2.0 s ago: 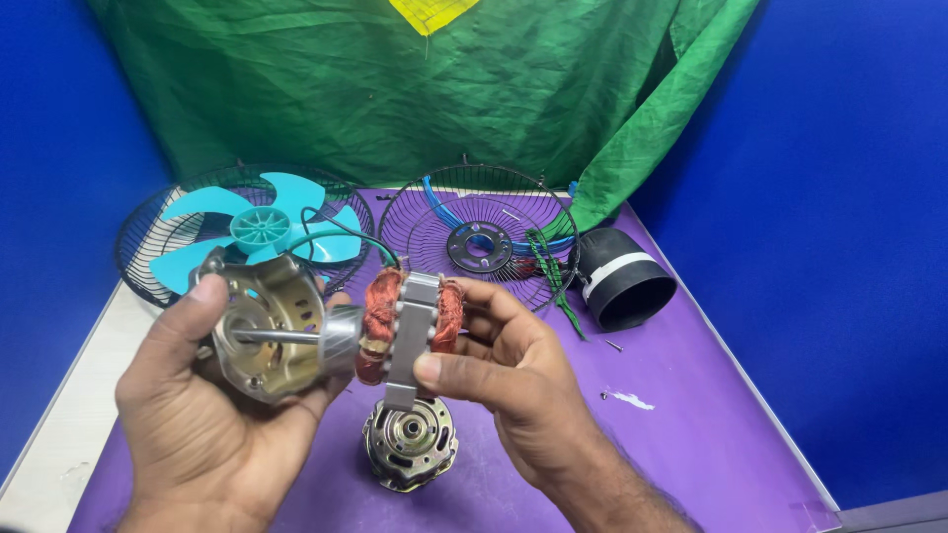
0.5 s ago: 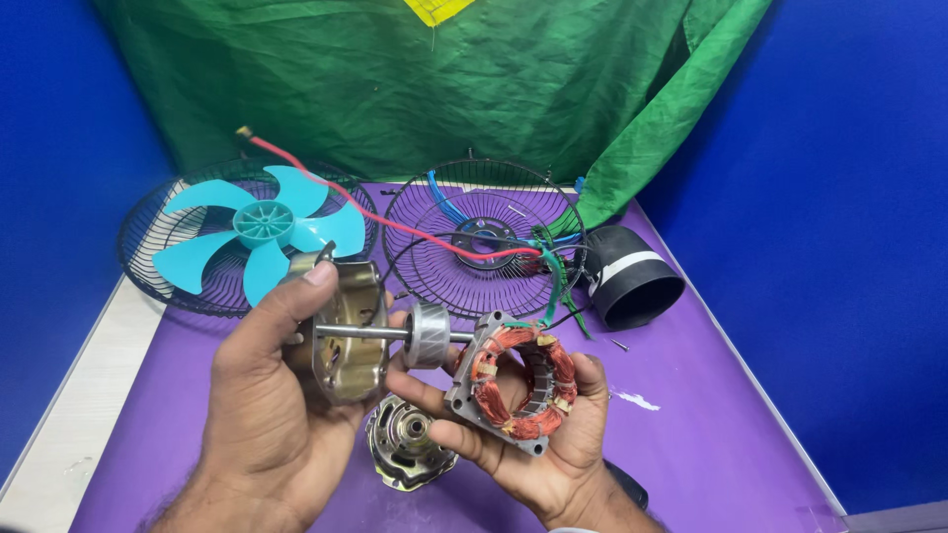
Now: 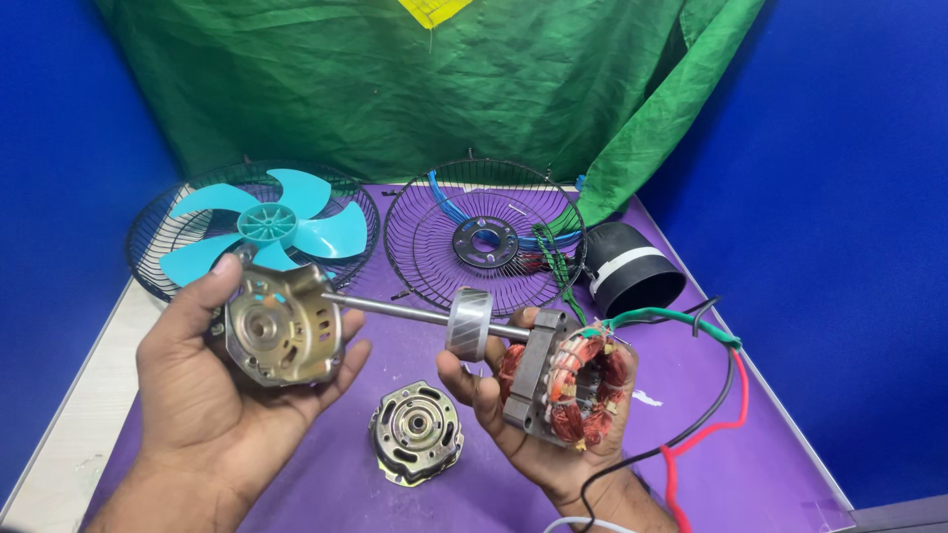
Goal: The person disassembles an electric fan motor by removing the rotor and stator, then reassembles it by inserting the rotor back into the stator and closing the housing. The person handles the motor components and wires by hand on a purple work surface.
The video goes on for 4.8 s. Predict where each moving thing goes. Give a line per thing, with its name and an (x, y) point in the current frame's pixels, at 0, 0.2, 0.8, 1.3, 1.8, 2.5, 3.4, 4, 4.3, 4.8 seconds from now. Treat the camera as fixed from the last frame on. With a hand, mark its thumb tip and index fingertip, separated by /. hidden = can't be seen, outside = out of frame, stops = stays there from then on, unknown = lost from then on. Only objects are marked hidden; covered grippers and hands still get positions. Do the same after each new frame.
brass-coloured front motor end cover: (279, 326) (285, 366) (362, 426) stops
brass-coloured rear motor end cover: (416, 431) (416, 431) (416, 431) (416, 431) (416, 431) (416, 431) (412, 444) (270, 327) (283, 324) (279, 289)
silver rotor with steel shaft: (470, 323) (469, 320) (464, 340) (377, 340) (357, 344) (407, 351) (481, 367) (517, 308) (450, 326) (412, 328)
copper-wound stator with wires: (569, 379) (558, 375) (547, 389) (505, 380) (486, 345) hidden (485, 367) (485, 367) hidden hidden
left hand: (234, 274)/(292, 279) (293, 311)/(308, 346) (403, 372)/(381, 293) (369, 362)/(371, 379) (348, 368)/(365, 393) (403, 377)/(412, 409) (426, 475)/(414, 403) (217, 317)/(324, 310) (258, 303)/(356, 307) (285, 281)/(361, 301)
right hand: (611, 340)/(522, 315) (613, 335)/(524, 321) (592, 341)/(488, 338) (520, 330)/(479, 348) (461, 362)/(494, 331) (429, 349)/(443, 333) (487, 338)/(482, 349) (547, 281)/(514, 305) (502, 297)/(439, 327) (456, 296)/(406, 328)

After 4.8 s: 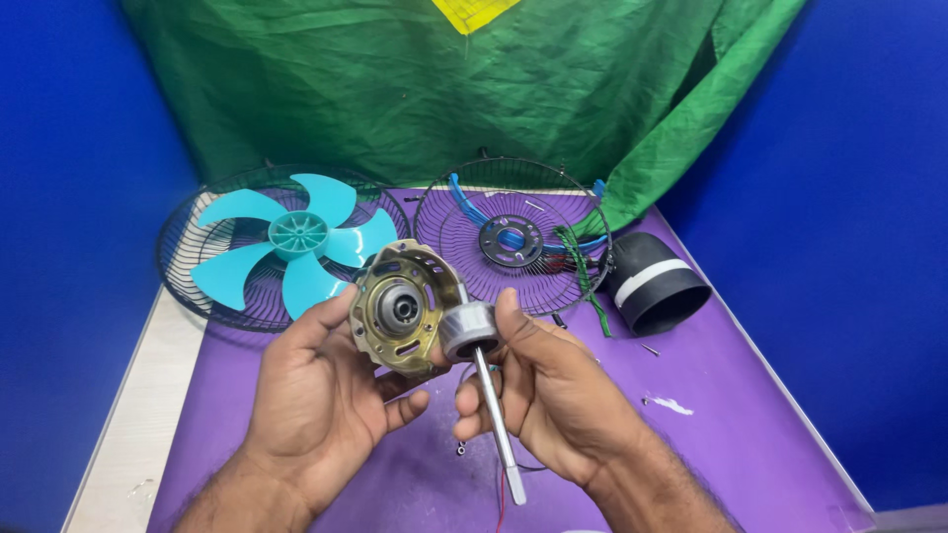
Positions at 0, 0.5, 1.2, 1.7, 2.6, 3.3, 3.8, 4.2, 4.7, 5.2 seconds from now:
brass-coloured rear motor end cover: (404, 306) (441, 298) (438, 296) (430, 307) (476, 263) (410, 297) (394, 293) (394, 296) (373, 295) (374, 304)
silver rotor with steel shaft: (470, 330) (474, 315) (467, 334) (447, 318) (479, 316) (428, 307) (410, 297) (408, 299) (380, 304) (378, 306)
left hand: (343, 286)/(412, 303) (387, 278)/(424, 293) (409, 293)/(430, 295) (387, 292)/(416, 302) (471, 312)/(442, 255) (374, 299)/(392, 296) (343, 287)/(375, 287) (346, 292)/(375, 297) (323, 293)/(361, 291) (313, 298)/(381, 289)
right hand: (515, 297)/(461, 330) (455, 330)/(476, 300) (450, 296)/(454, 308) (467, 341)/(470, 304) (477, 326)/(471, 302) (460, 328)/(459, 308) (466, 321)/(474, 288) (473, 296)/(485, 282) (548, 317)/(569, 324) (510, 399)/(544, 318)

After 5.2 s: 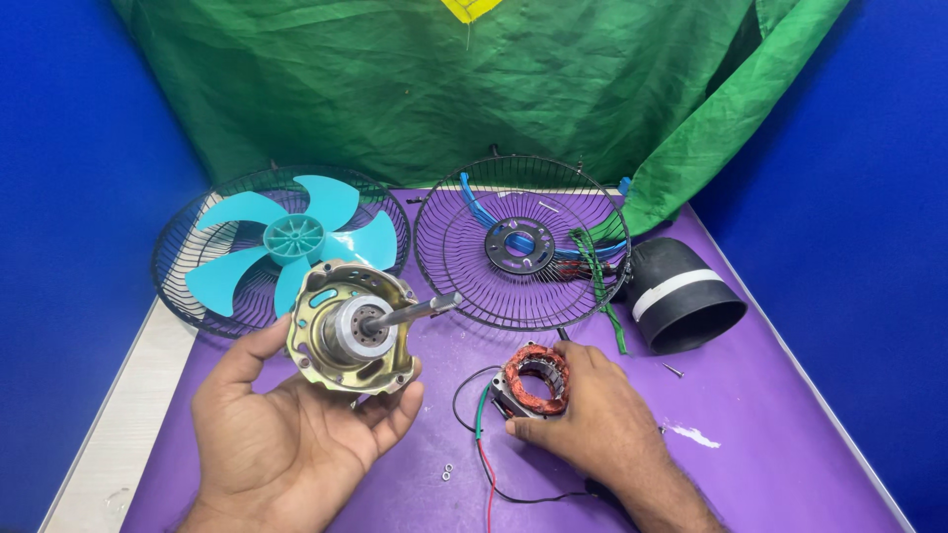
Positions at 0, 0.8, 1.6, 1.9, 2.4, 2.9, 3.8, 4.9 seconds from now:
brass-coloured rear motor end cover: (350, 327) (356, 326) (366, 305) (396, 316) (420, 318) (432, 329) (369, 304) (371, 301)
silver rotor with steel shaft: (360, 327) (368, 330) (390, 321) (422, 333) (439, 339) (401, 313) (432, 352) (406, 355)
copper-wound stator with wires: (535, 383) (569, 356) (493, 361) (486, 359) (490, 350) (479, 359) (418, 346) (406, 355)
left hand: (283, 318)/(368, 307) (298, 311)/(344, 301) (349, 316)/(342, 283) (378, 336)/(367, 293) (397, 341)/(393, 295) (410, 342)/(405, 309) (332, 312)/(402, 290) (344, 329)/(412, 321)
right hand: (513, 431)/(560, 341) (623, 327)/(534, 329) (520, 358)/(478, 340) (524, 344)/(466, 335) (513, 333)/(458, 341) (502, 342)/(459, 350) (501, 301)/(448, 335) (399, 437)/(435, 287)

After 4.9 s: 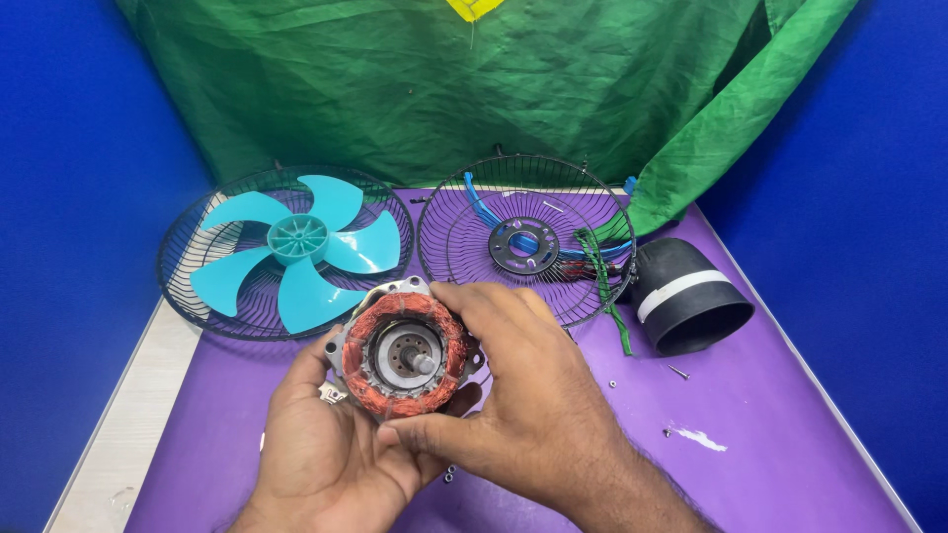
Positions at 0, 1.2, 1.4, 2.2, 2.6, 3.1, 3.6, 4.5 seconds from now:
brass-coloured rear motor end cover: (370, 301) (376, 290) (372, 286) (371, 291) (362, 286) (369, 283) (367, 286) (352, 286)
copper-wound stator with wires: (404, 354) (394, 359) (391, 354) (397, 353) (390, 346) (396, 344) (392, 346) (388, 339)
left hand: (343, 328)/(412, 320) (344, 310)/(393, 310) (351, 306)/(387, 317) (368, 315)/(389, 310) (367, 310)/(387, 294) (374, 310)/(390, 292) (370, 314)/(389, 301) (375, 319)/(374, 299)
right hand: (398, 437)/(433, 286) (385, 451)/(438, 284) (417, 390)/(434, 322) (389, 389)/(450, 367) (409, 392)/(443, 369) (427, 392)/(445, 361) (429, 391)/(444, 364) (407, 396)/(454, 367)

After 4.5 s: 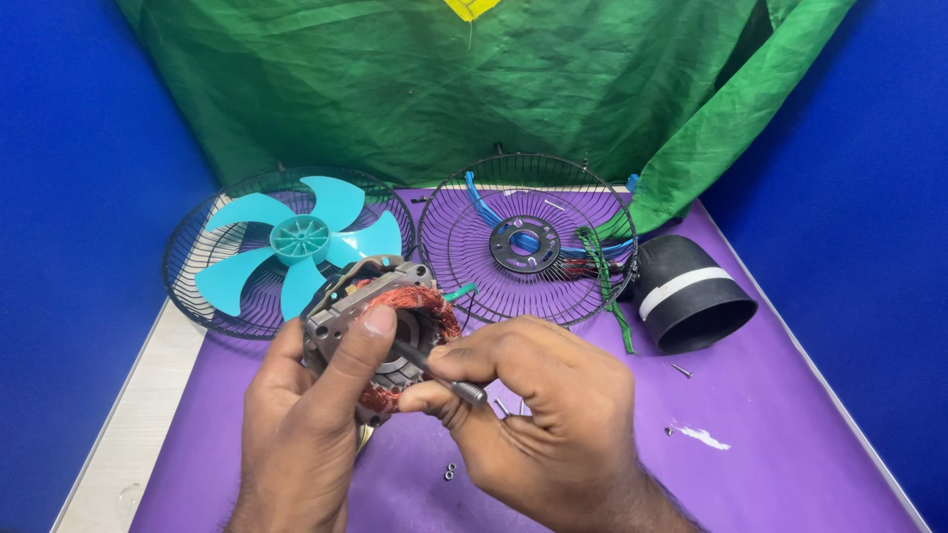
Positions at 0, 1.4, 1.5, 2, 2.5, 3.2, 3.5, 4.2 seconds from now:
brass-coloured rear motor end cover: (351, 287) (334, 319) (325, 319) (312, 312) (308, 315) (341, 307) (332, 317) (354, 285)
silver rotor with steel shaft: (404, 352) (427, 405) (422, 405) (409, 374) (412, 386) (441, 358) (428, 336) (424, 326)
copper-wound stator with wires: (387, 341) (403, 390) (395, 390) (396, 377) (385, 379) (427, 344) (418, 328) (419, 319)
left hand: (373, 320)/(373, 300) (299, 275)/(392, 271) (289, 276)/(381, 270) (247, 295)/(359, 242) (256, 280)/(344, 270) (315, 251)/(388, 251) (322, 254)/(388, 253) (395, 330)/(414, 269)
right hand: (404, 397)/(450, 368) (401, 467)/(463, 309) (399, 460)/(460, 304) (369, 467)/(462, 296) (358, 459)/(462, 291) (393, 463)/(485, 277) (396, 429)/(437, 291) (388, 400)/(447, 278)

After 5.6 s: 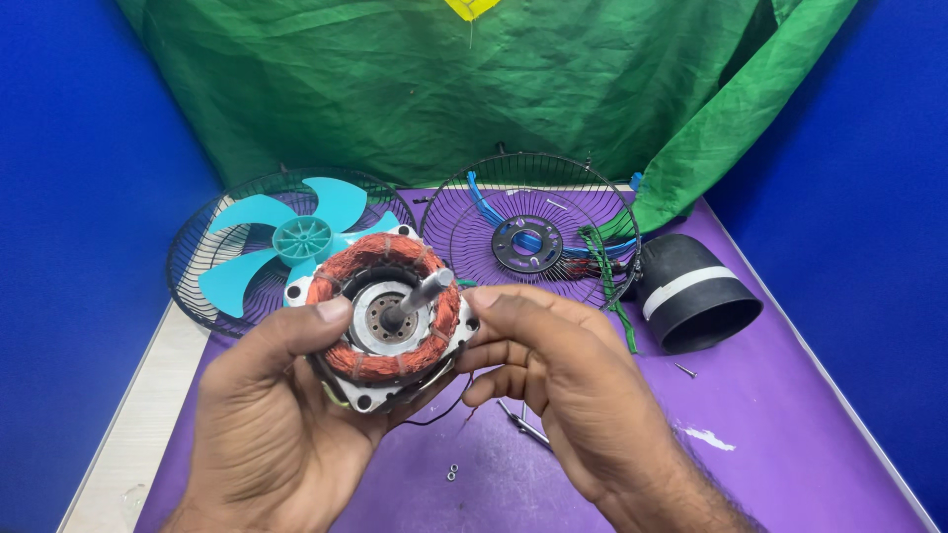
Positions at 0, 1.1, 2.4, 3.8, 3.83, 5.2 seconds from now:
brass-coloured front motor end cover: hidden (342, 443) (342, 443) (354, 317) (342, 318) (242, 346)
brass-coloured rear motor end cover: (370, 403) (334, 393) (206, 478) (198, 438) (211, 439) (186, 402)
silver rotor with steel shaft: (391, 317) (344, 318) (201, 402) (208, 364) (221, 368) (310, 327)
copper-wound stator with wires: (384, 312) (336, 314) (197, 399) (203, 365) (216, 367) (209, 369)
left hand: (329, 304)/(389, 264) (289, 299)/(338, 265) (110, 380)/(210, 342) (147, 352)/(214, 311) (159, 354)/(225, 314) (92, 346)/(237, 299)
right hand: (498, 301)/(459, 310) (447, 305)/(419, 320) (400, 339)/(394, 348) (336, 366)/(397, 265) (321, 370)/(387, 261) (166, 443)/(286, 284)

